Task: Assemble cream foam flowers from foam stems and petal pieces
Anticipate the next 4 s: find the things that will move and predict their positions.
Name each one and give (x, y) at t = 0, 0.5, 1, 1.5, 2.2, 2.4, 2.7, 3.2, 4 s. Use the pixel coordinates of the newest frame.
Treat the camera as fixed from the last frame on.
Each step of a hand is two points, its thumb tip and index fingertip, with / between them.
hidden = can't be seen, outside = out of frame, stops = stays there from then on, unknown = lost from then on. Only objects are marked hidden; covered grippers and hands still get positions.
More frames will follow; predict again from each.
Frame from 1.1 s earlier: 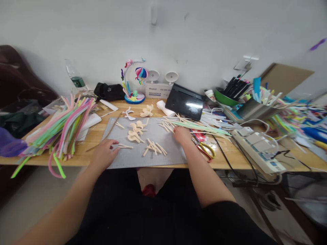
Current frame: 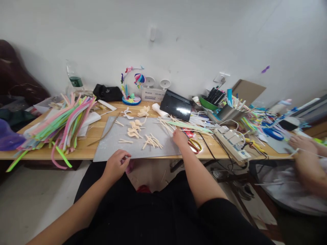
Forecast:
long cream fuzzy stem: (170, 128) (173, 126) (141, 150) (138, 159) (132, 162) (109, 151) (91, 147) (97, 146) (133, 169)
pair of short cream stem pieces: (126, 142) (126, 142) (126, 142) (126, 142) (126, 142) (126, 142) (124, 142) (124, 150) (156, 159)
left hand: (129, 158)/(130, 157) (130, 157)/(130, 154) (142, 165)/(140, 158) (148, 173)/(145, 172) (137, 167)/(136, 170) (121, 158)/(120, 159) (106, 152)/(106, 152) (115, 149)/(116, 150) (145, 166)/(144, 168)
right hand: (174, 134)/(174, 134) (177, 136)/(178, 138) (155, 160)/(155, 161) (145, 177)/(147, 180) (138, 169)/(140, 171) (133, 151)/(130, 151) (130, 141)/(129, 142) (133, 154)/(131, 156) (155, 158)/(154, 161)

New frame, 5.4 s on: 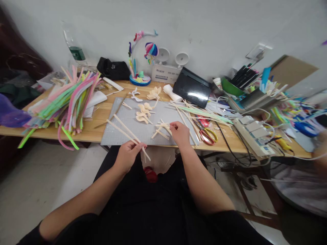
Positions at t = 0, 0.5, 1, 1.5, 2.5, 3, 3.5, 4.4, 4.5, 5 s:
long cream fuzzy stem: (130, 134) (141, 128) (146, 136) (149, 143) (144, 139) (141, 140) (138, 138) (139, 139) (139, 139) (135, 136)
short cream stem piece: (166, 125) (179, 116) (150, 137) (151, 138) (149, 145) (148, 149) (147, 157) (150, 156) (149, 157) (150, 151)
left hand: (143, 144)/(145, 146) (152, 136)/(154, 139) (153, 139)/(156, 141) (157, 147)/(160, 151) (156, 151)/(156, 148) (147, 141)/(147, 144) (145, 139)/(144, 143) (152, 146)/(149, 153) (152, 147)/(148, 154) (150, 145)/(148, 151)
right hand: (171, 127)/(169, 126) (182, 119)/(183, 120) (156, 137)/(158, 137) (158, 140)/(159, 139) (158, 148)/(159, 148) (159, 147)/(159, 148) (158, 158)/(156, 155) (155, 153)/(153, 154) (155, 154)/(155, 155) (149, 155)/(147, 153)

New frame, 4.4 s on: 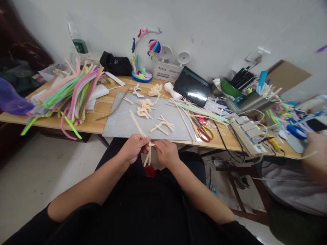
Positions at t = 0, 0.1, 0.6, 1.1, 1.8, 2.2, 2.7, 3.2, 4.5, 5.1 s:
long cream fuzzy stem: (141, 131) (140, 131) (136, 127) (140, 126) (145, 130) (139, 129) (126, 125) (116, 125) (138, 121) (147, 130)
short cream stem piece: (162, 130) (162, 130) (162, 130) (160, 128) (152, 128) (143, 136) (131, 143) (119, 139) hidden hidden
left hand: (152, 138)/(150, 144) (152, 138)/(149, 145) (150, 137)/(149, 142) (149, 136)/(150, 140) (150, 142)/(150, 147) (143, 139)/(144, 145) (129, 132)/(128, 135) (120, 125)/(117, 128) (145, 136)/(145, 137) (149, 145)/(147, 148)
right hand: (155, 145)/(152, 146) (155, 146)/(154, 148) (149, 146)/(147, 145) (163, 130)/(161, 128) (151, 130)/(153, 131) (148, 139)/(145, 138) (136, 137)/(133, 141) (131, 141)/(130, 143) (142, 139)/(142, 144) (148, 138)/(151, 142)

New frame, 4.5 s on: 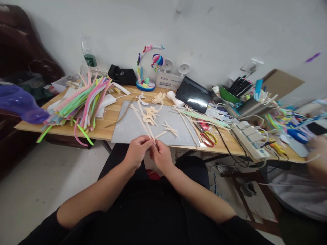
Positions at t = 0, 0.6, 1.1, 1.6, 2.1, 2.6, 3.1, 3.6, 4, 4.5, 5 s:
long cream fuzzy stem: (147, 128) (156, 136) (160, 153) (164, 162) (163, 161) (157, 146) (159, 156) (168, 156) (162, 142) (148, 139) (156, 145)
left hand: (155, 141)/(154, 142) (158, 150)/(156, 153) (158, 156)/(157, 159) (159, 160)/(159, 163) (158, 161)/(157, 162) (153, 153)/(154, 158) (158, 159)/(158, 162) (158, 154)/(154, 158) (155, 149)/(153, 155) (149, 141)/(148, 143) (161, 156)/(159, 163)
right hand: (151, 144)/(151, 150) (157, 144)/(159, 147) (160, 154)/(153, 156) (162, 162)/(157, 163) (160, 162)/(155, 162) (157, 148)/(156, 152) (168, 157)/(161, 159) (160, 151)/(161, 155) (156, 147)/(156, 151) (156, 157)/(151, 159) (156, 149)/(158, 153)

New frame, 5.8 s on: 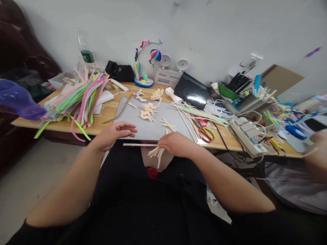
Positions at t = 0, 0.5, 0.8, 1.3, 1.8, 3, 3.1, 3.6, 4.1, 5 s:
long cream fuzzy stem: (154, 148) (157, 148) (158, 148) (160, 141) (158, 142) (156, 137) (155, 136) (154, 137) (156, 135) (153, 140)
left hand: (136, 132)/(140, 129) (152, 147)/(152, 150) (156, 144)/(153, 150) (158, 139)/(154, 147) (158, 138)/(155, 144) (159, 138)/(159, 144) (157, 137)/(159, 141) (158, 138)/(154, 147) (160, 145)/(158, 154) (149, 134)/(148, 137)
right hand: (160, 145)/(160, 150) (159, 140)/(160, 144) (159, 140)/(159, 143) (159, 134)/(160, 137) (157, 135)/(159, 138) (157, 133)/(156, 136) (156, 135)/(153, 136) (155, 136)/(148, 135) (156, 136)/(148, 139) (159, 141)/(158, 149)

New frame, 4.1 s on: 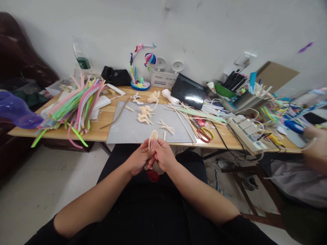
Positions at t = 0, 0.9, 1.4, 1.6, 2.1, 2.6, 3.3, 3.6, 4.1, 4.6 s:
long cream fuzzy stem: (153, 139) (150, 144) (157, 143) (156, 146) (154, 152) (153, 151) (154, 144) (157, 143) (157, 138) (158, 140)
left hand: (157, 148)/(155, 158) (145, 138)/(144, 141) (159, 144)/(158, 153) (158, 144)/(157, 152) (162, 151)/(159, 158) (162, 149)/(158, 156) (151, 142)/(149, 147) (153, 142)/(147, 147) (151, 139)/(150, 136) (149, 140)/(151, 138)
right hand: (152, 140)/(145, 143) (156, 145)/(156, 152) (158, 144)/(153, 144) (159, 148)/(153, 142) (159, 150)/(161, 151) (160, 151)/(161, 149) (166, 144)/(164, 143) (168, 142)/(167, 143) (170, 142)/(168, 142) (168, 142)/(165, 138)

